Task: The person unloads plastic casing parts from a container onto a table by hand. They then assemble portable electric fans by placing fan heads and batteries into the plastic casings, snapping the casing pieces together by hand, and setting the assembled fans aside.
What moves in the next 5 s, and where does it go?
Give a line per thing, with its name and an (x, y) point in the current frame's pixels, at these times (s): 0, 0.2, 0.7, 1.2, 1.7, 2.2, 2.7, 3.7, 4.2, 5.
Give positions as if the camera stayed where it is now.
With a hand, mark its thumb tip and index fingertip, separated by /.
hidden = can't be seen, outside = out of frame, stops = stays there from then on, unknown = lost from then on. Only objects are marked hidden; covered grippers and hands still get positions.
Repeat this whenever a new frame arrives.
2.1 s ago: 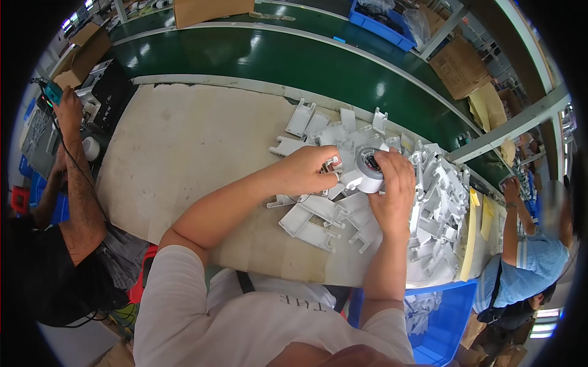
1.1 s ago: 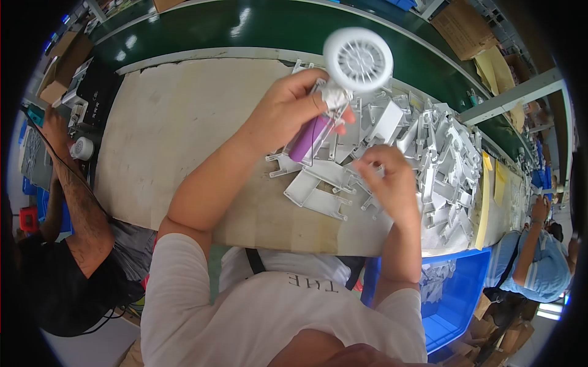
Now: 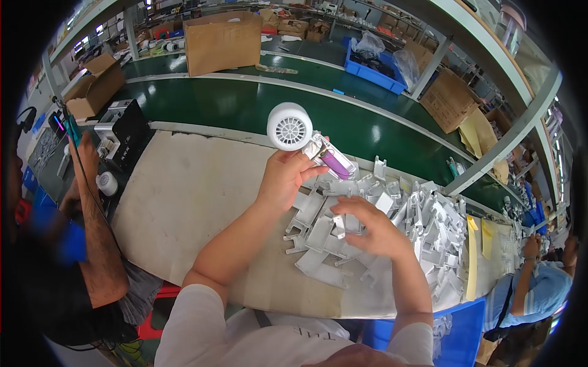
white handheld fan with purple battery: (311, 145) (326, 153) (353, 182) (371, 180) (377, 180) (375, 193) (356, 171) (356, 186) (344, 175) (357, 189)
white plastic casing cover: (339, 226) (370, 201) (379, 195) (381, 201) (384, 200) (401, 206) (442, 197) (395, 198) (383, 205) (387, 206)
left hand: (307, 148)/(315, 133) (317, 159)/(323, 144) (333, 189)/(331, 170) (326, 178)/(319, 151) (318, 170)/(325, 147) (344, 196)/(338, 168) (319, 162)/(326, 153) (333, 180)/(339, 177) (330, 178)/(334, 164) (335, 191)/(331, 168)
right hand: (347, 236)/(335, 214) (349, 215)/(365, 181) (341, 204)/(359, 176) (353, 207)/(355, 206) (344, 214)/(360, 201) (345, 207)/(370, 178) (401, 194)/(415, 169) (356, 204)/(363, 177) (352, 209)/(365, 175) (350, 210)/(367, 174)

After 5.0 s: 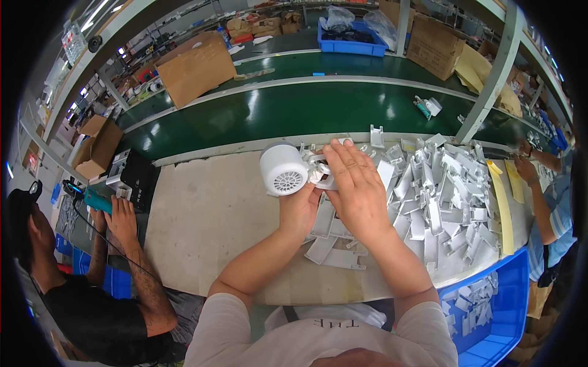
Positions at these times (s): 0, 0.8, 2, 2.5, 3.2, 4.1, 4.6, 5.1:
white handheld fan with purple battery: (298, 171) (300, 177) (267, 159) (185, 180) (183, 191) stops
white handheld fan with teal battery: (427, 106) (427, 106) (427, 106) (399, 99) (328, 106) (286, 181) (324, 182) (325, 180)
white plastic casing cover: (328, 179) (328, 182) (279, 181) (226, 194) (180, 205) stops
left hand: (312, 176)/(305, 154) (319, 184)/(312, 162) (267, 158)/(271, 153) (185, 188)/(173, 171) (287, 138)/(308, 141) (299, 161)/(318, 158) (322, 188)/(331, 183) (329, 196)/(330, 189)
right hand: (332, 190)/(331, 149) (331, 191)/(328, 153) (329, 195)/(336, 180) (404, 115)/(401, 114) (369, 114)/(364, 111) (331, 206)/(332, 166) (367, 180)/(359, 160) (367, 180)/(357, 158)

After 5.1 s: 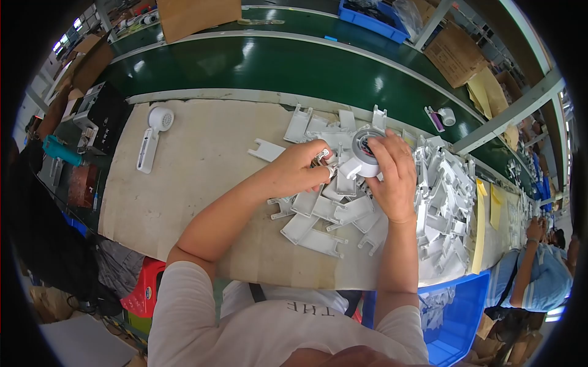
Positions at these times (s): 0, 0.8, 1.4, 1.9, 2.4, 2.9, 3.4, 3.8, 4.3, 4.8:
white handheld fan with teal battery: (348, 162) (360, 188) (342, 171) (337, 153) (352, 192) (356, 203) (358, 210) (354, 200) (350, 176) (305, 124)
left hand: (326, 173)/(328, 164) (327, 198)/(329, 185) (340, 170)/(350, 168) (330, 148)/(342, 145) (328, 183)/(334, 177) (334, 208)/(340, 202) (334, 213)/(339, 208) (334, 213)/(337, 196) (337, 197)/(343, 178) (304, 120)/(321, 118)
right hand: (371, 165)/(373, 140) (370, 209)/(363, 178) (386, 153)/(389, 137) (358, 164)/(379, 133) (383, 204)/(380, 179) (390, 201)/(383, 202) (390, 209)/(382, 211) (381, 219)/(377, 180) (375, 181)/(370, 142) (339, 173)/(346, 152)

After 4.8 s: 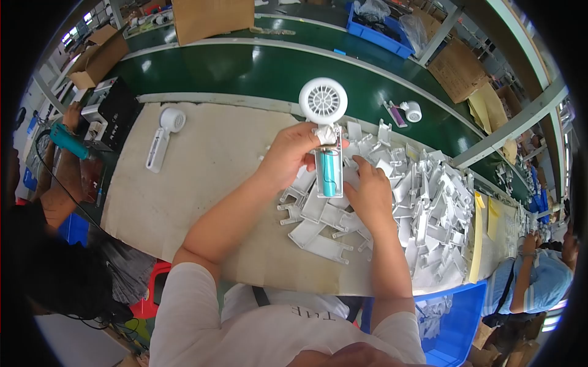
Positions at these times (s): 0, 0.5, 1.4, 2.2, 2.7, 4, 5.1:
white handheld fan with teal battery: (326, 135) (334, 144) (335, 150) (180, 130) (174, 143) stops
white handheld fan with purple battery: (402, 113) (402, 113) (402, 113) (387, 101) (376, 98) (360, 186) (364, 193)
white plastic casing cover: hidden (353, 173) (326, 167) (228, 161) (164, 161) stops
left hand: (322, 131)/(336, 131) (335, 153)/(343, 141) (337, 157)/(335, 132) (176, 145)/(170, 132) (252, 149)/(257, 131) (340, 192)/(344, 185) (345, 207)/(347, 197)
right hand: (348, 182)/(355, 163) (357, 187)/(381, 154) (365, 189)/(362, 182) (372, 115)/(375, 113) (363, 107)/(371, 111) (385, 185)/(385, 169) (371, 206)/(374, 175)

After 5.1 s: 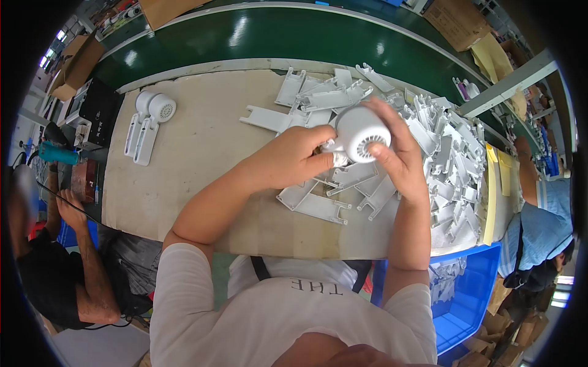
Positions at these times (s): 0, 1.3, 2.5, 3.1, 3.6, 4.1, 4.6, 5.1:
white handheld fan with purple battery: (347, 140) (321, 109) (305, 98) (298, 102) (302, 105) (282, 151) (282, 172) (285, 91)
white plastic casing cover: hidden (350, 136) (328, 130) (329, 132) (331, 140) (331, 157) (339, 154) (318, 118)
left hand: (331, 160)/(333, 149) (323, 120)/(333, 108) (296, 110)/(308, 79) (308, 123)/(324, 86) (317, 118)/(325, 93) (289, 142)/(310, 157) (297, 169)/(316, 183) (289, 90)/(303, 68)
right hand: (360, 156)/(359, 120) (334, 140)/(359, 94) (351, 143)/(352, 141) (329, 154)/(346, 141) (332, 155)/(351, 154) (325, 162)/(341, 136) (334, 158)/(355, 137) (322, 165)/(339, 133)

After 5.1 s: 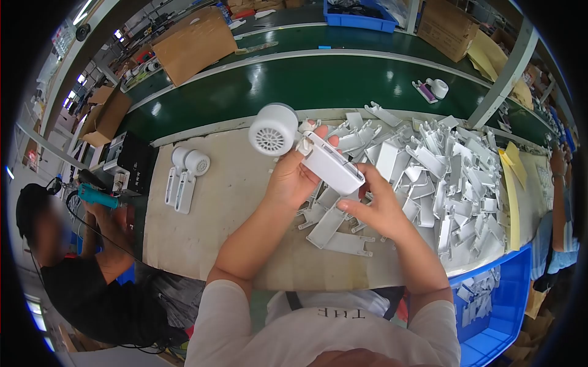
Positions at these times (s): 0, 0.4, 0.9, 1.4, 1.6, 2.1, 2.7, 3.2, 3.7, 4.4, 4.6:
white handheld fan with purple battery: (301, 147) (313, 152) (277, 157) (205, 168) (211, 163) (206, 174) stops
white handheld fan with purple battery: (430, 90) (430, 90) (430, 90) (414, 84) (412, 82) (342, 83) (333, 211) (358, 196) (364, 212) (329, 173) (322, 165)
white plastic casing cover: (331, 167) (339, 171) (272, 182) (238, 186) (227, 188) (202, 191) stops
left hand: (303, 147)/(312, 125) (316, 144)/(323, 134) (281, 159)/(279, 147) (202, 172)/(194, 154) (220, 169)/(218, 152) (302, 120)/(326, 122) (326, 173)/(348, 169) (350, 206)/(348, 196) (345, 223)/(349, 204) (333, 166)/(346, 162) (326, 159)/(339, 150)
right hand: (340, 206)/(352, 176) (341, 188)/(348, 188) (341, 208)/(345, 197) (419, 92)/(421, 94) (407, 96)/(416, 89) (375, 102)/(368, 85) (353, 215)/(361, 161) (389, 182)/(388, 165) (385, 223)/(377, 192) (423, 163)/(426, 143) (426, 155)/(433, 128)

